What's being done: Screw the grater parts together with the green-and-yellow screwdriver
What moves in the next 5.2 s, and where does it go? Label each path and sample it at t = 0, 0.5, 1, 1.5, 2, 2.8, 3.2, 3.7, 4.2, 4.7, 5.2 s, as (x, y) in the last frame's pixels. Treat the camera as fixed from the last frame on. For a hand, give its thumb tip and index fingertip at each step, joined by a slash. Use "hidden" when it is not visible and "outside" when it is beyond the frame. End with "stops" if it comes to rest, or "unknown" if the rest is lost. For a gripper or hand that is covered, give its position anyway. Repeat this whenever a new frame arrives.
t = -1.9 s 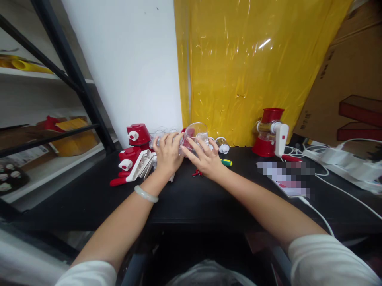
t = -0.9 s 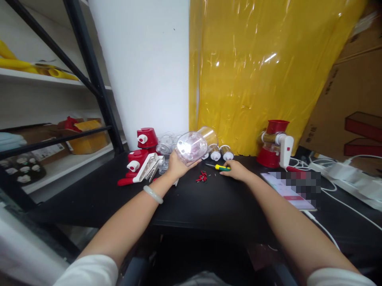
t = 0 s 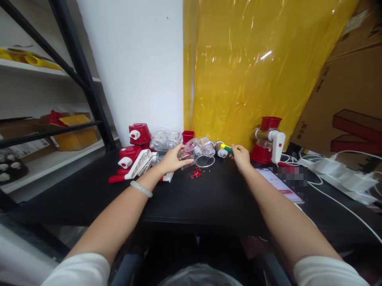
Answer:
clear plastic grater housing: (199, 152) (202, 157) (199, 159) (197, 160) (199, 160) (197, 161) (199, 164) stops
left hand: (192, 161)/(189, 149) (199, 164)/(194, 152) (195, 161)/(191, 153) (191, 164)/(185, 157) (195, 164)/(191, 156) (191, 162)/(188, 154) (191, 167)/(191, 154) (187, 169)/(187, 156) stops

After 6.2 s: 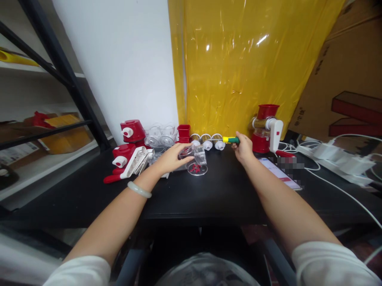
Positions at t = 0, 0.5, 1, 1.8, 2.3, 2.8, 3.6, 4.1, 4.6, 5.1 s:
green-and-yellow screwdriver: (229, 140) (226, 143) (223, 143) stops
right hand: (235, 130)/(239, 138) (233, 133)/(236, 140) (230, 134)/(233, 140) (230, 131)/(230, 141) (226, 136)/(229, 139) (228, 132)/(231, 141) (229, 132)/(229, 141) (229, 137)/(228, 138) (228, 134)/(230, 140) (232, 132)/(229, 140)

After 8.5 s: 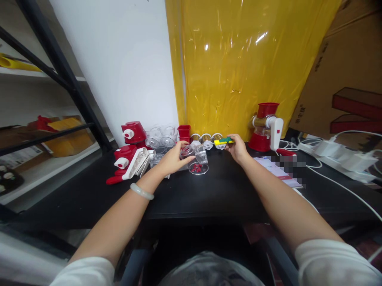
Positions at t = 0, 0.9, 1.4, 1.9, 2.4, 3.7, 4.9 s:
left hand: (194, 157)/(189, 144) (194, 157)/(191, 155) (194, 157)/(193, 153) stops

